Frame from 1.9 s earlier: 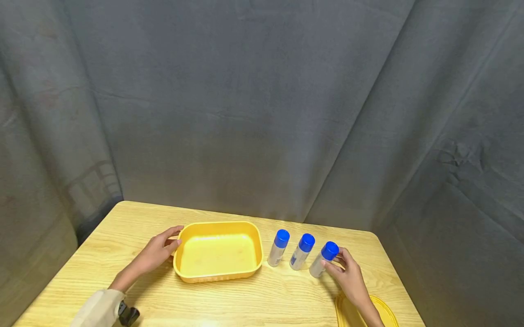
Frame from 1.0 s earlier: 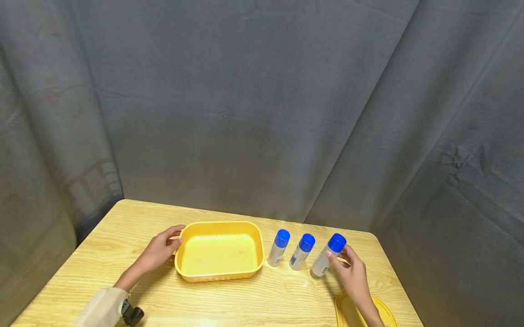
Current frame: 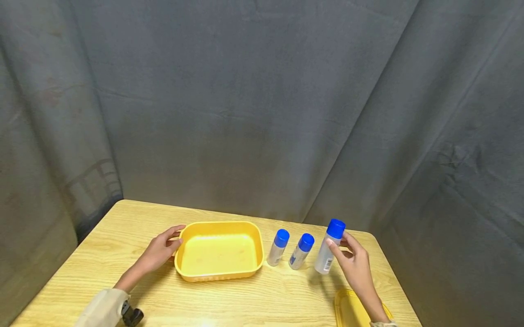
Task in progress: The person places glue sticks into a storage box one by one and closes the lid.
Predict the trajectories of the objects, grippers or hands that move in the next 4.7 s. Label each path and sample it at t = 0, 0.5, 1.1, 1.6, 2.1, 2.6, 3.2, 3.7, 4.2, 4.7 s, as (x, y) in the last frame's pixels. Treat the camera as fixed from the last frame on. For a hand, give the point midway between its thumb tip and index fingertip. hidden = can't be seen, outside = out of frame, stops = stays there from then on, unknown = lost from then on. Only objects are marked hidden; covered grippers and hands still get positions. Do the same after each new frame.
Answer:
clear glue stick with blue cap: (330, 246) (319, 245) (302, 247) (289, 247) (274, 245) (260, 244) (243, 248) (233, 260) (226, 271) (226, 272)
right hand: (336, 238) (325, 236) (305, 237) (293, 237) (275, 235) (257, 238) (237, 249) (226, 260) (223, 275) (225, 268)

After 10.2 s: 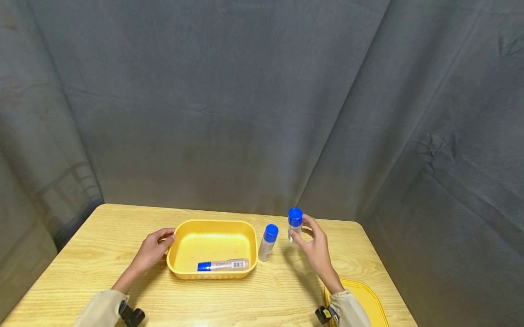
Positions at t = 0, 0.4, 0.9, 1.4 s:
clear glue stick with blue cap: (295, 225) (290, 221) (285, 218) (276, 214)
right hand: (297, 227) (290, 223) (286, 219) (276, 216)

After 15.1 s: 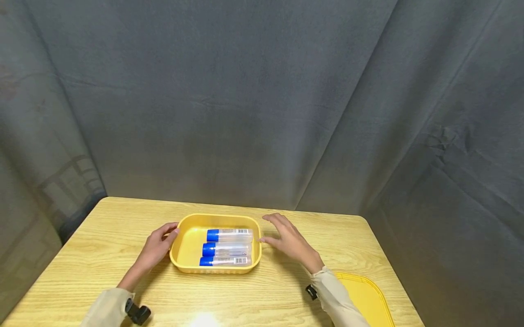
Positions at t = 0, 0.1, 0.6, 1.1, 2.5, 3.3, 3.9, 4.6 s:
yellow plastic lid: (361, 302) (361, 302) (361, 302) (361, 302) (329, 298) (306, 286) stops
right hand: (263, 230) (271, 230) (298, 237) (316, 256) (330, 259) (313, 255) (305, 264) (308, 270)

